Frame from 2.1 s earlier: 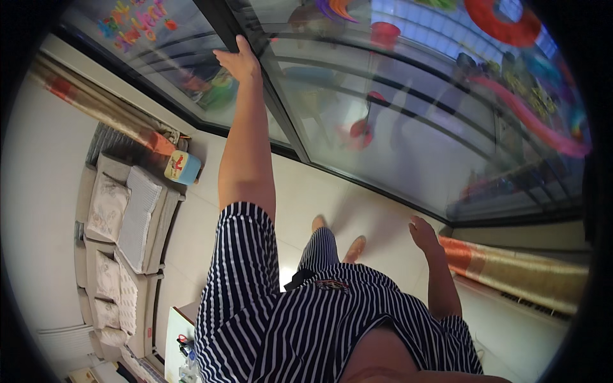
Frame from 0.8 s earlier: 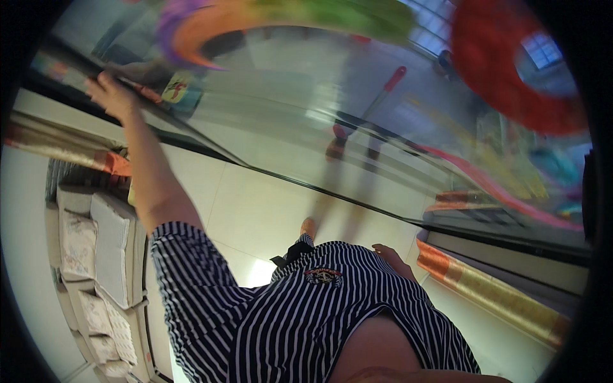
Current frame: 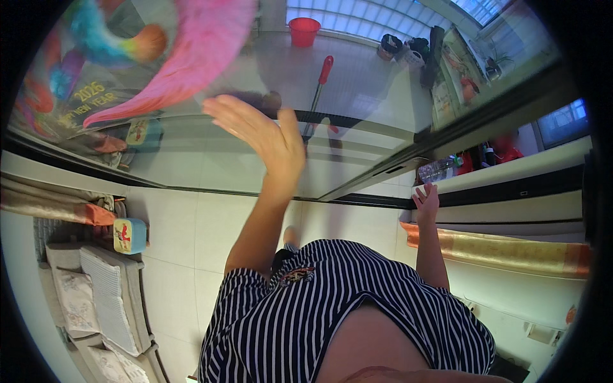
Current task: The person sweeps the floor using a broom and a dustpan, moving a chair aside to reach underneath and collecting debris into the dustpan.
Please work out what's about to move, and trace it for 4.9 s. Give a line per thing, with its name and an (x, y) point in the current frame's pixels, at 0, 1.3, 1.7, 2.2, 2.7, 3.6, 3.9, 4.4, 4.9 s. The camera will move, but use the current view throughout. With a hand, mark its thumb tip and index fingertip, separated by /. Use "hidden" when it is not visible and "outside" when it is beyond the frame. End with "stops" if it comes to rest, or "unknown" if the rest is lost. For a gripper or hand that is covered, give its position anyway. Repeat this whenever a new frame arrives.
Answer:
red broom with metal handle: (317, 98) (324, 107) (342, 114) (350, 148) (281, 275) (333, 367) outside outside outside
red long-handled dustpan: hidden (306, 146) (317, 162) (330, 207) (279, 288) (322, 365) (334, 377) outside (373, 381)
sliding glass door with stickers: (273, 101) (208, 113) (186, 149) (186, 149) (186, 149) (186, 149) hidden hidden hidden
left hand: (283, 108)/(218, 91) (319, 146)/(253, 143) (304, 147)/(240, 156) (302, 206)/(293, 199) (285, 294)/(293, 274) (321, 365)/(313, 364) (337, 382)/(326, 381) outside (382, 368)/(384, 366)
right hand: (434, 186)/(430, 183) (330, 124)/(334, 117) (341, 129)/(347, 131) (357, 166)/(363, 167) (299, 278)/(297, 270) outside outside outside outside

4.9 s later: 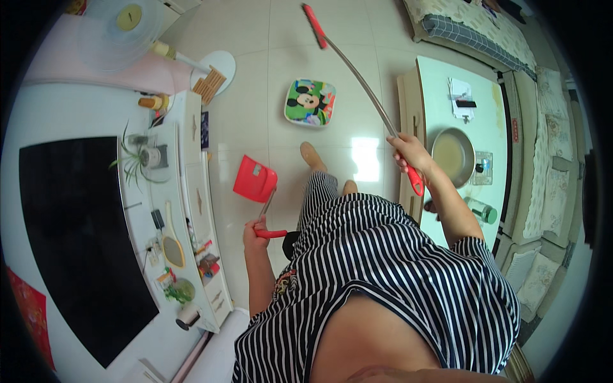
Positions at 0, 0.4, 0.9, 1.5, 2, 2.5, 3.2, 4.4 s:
red broom with metal handle: (362, 84) (392, 104) (386, 92) (393, 58) (403, 36) (390, 21) outside outside
red long-handled dustpan: (255, 180) (255, 195) (247, 182) (256, 142) (256, 93) (250, 48) (248, 33) (258, 18)
left hand: (256, 219)/(254, 218) (242, 213)/(245, 214) (222, 208)/(222, 207) (227, 153)/(223, 155) (234, 103)/(232, 105) (239, 64)/(237, 66) (231, 39)/(231, 40) (218, 22)/(221, 25)
right hand: (392, 140)/(392, 145) (406, 147)/(408, 152) (399, 125)/(400, 129) (403, 89)/(405, 95) (409, 66)/(409, 71) (396, 47)/(396, 52) outside outside

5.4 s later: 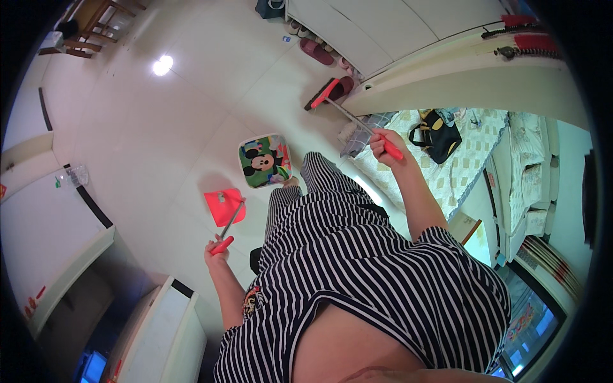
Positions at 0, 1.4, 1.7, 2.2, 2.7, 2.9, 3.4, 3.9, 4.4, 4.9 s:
red broom with metal handle: (350, 115) (323, 130) (323, 120) (321, 108) (317, 117) (323, 120) (339, 120) (335, 115) (336, 118) (337, 125)
red long-handled dustpan: (224, 207) (207, 200) (200, 190) (208, 173) (217, 175) (216, 166) (202, 123) (214, 126) (220, 144) (214, 136)
left hand: (209, 240)/(210, 239) (199, 245)/(199, 242) (193, 234)/(191, 232) (197, 213)/(197, 212) (195, 195)/(193, 194) (189, 183)/(186, 182) (185, 162)/(184, 159) (191, 159)/(190, 157) stops
right hand: (375, 127)/(377, 133) (352, 158)/(345, 153) (351, 158)/(347, 140) (364, 143)/(353, 127) (381, 166)/(368, 146) (385, 171)/(373, 153) (390, 175)/(380, 154) (388, 172)/(379, 151) (386, 173)/(378, 154) (385, 176)/(375, 157)

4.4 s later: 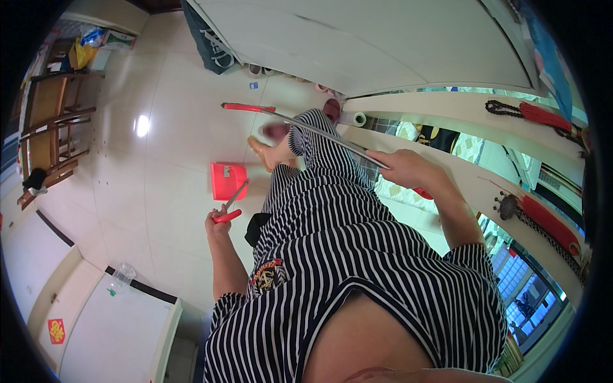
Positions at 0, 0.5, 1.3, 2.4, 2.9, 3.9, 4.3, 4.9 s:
red broom with metal handle: (324, 134) (327, 140) (325, 136) (320, 141) (294, 132) (256, 123) (265, 95) (294, 88)
red long-handled dustpan: (228, 181) (219, 176) (221, 164) (217, 164) (200, 173) (192, 223) (198, 219) (200, 215)
left hand: (213, 210)/(213, 209) (210, 208)/(210, 207) (213, 197)/(212, 195) (216, 201)/(213, 197) (229, 228)/(225, 222) (237, 258)/(232, 256) (232, 253)/(226, 249) (222, 240)/(218, 236)
right hand: (386, 171)/(373, 152) (386, 172)/(371, 156) (380, 171)/(366, 154) (381, 175)/(368, 159) (365, 161)/(350, 143) (330, 132)/(313, 118) (354, 116)/(339, 99) (378, 119)/(368, 98)

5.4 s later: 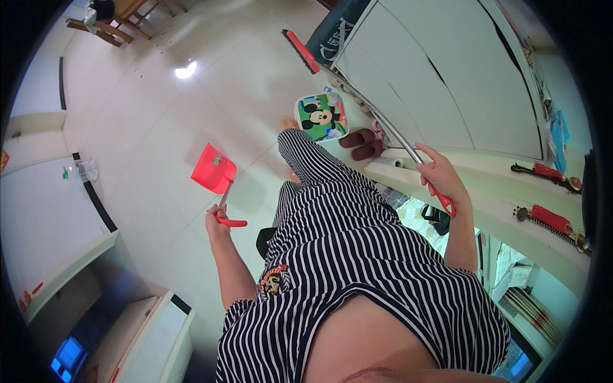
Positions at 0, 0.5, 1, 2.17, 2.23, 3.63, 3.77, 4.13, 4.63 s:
red broom with metal handle: (374, 111) (362, 113) (354, 132) (199, 77) (201, 75) (111, 46) (104, 43) (88, 34) (89, 34)
red long-handled dustpan: (214, 169) (217, 177) (218, 179) (115, 154) (110, 149) (82, 95) (86, 89) (85, 72) (85, 72)
left hand: (219, 207)/(215, 202) (223, 212)/(220, 207) (221, 215)/(219, 212) (157, 210)/(158, 207) (152, 204)/(153, 201) (103, 137)/(103, 139) (104, 135)/(104, 138) (91, 112)/(93, 122) (86, 56)/(85, 57)
right hand: (421, 167)/(418, 147) (407, 167)/(404, 148) (393, 175)/(385, 157) (250, 87)/(260, 92) (260, 84)/(270, 90) (137, 31)/(142, 28) (126, 28)/(132, 25) (107, 17)/(111, 14) outside

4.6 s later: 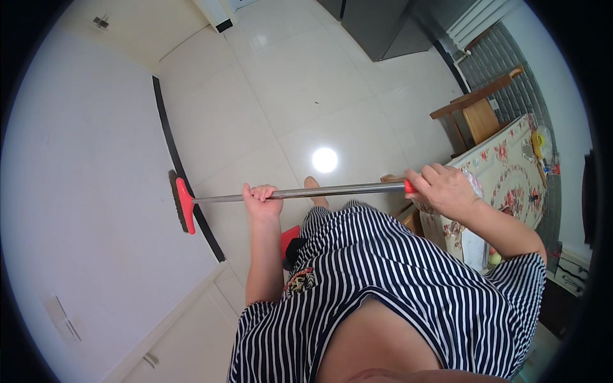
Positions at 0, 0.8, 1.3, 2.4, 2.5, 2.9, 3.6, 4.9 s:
red broom with metal handle: (297, 193) (311, 97) (346, 75) (369, 83) (362, 89) (390, 65) (297, 129) (214, 126)
left hand: (243, 183)/(252, 193) (281, 118)/(285, 121) (291, 168)/(291, 171) (340, 118)/(339, 120) (332, 124)/(332, 125) (318, 142)/(319, 144) (284, 166)/(285, 167) (215, 199)/(217, 198)
right hand: (413, 191)/(413, 170) (379, 119)/(366, 107) (373, 96)/(372, 95) (389, 92)/(386, 93) (389, 96)/(385, 97) (398, 80)/(402, 79) (312, 134)/(311, 134) (229, 137)/(231, 131)

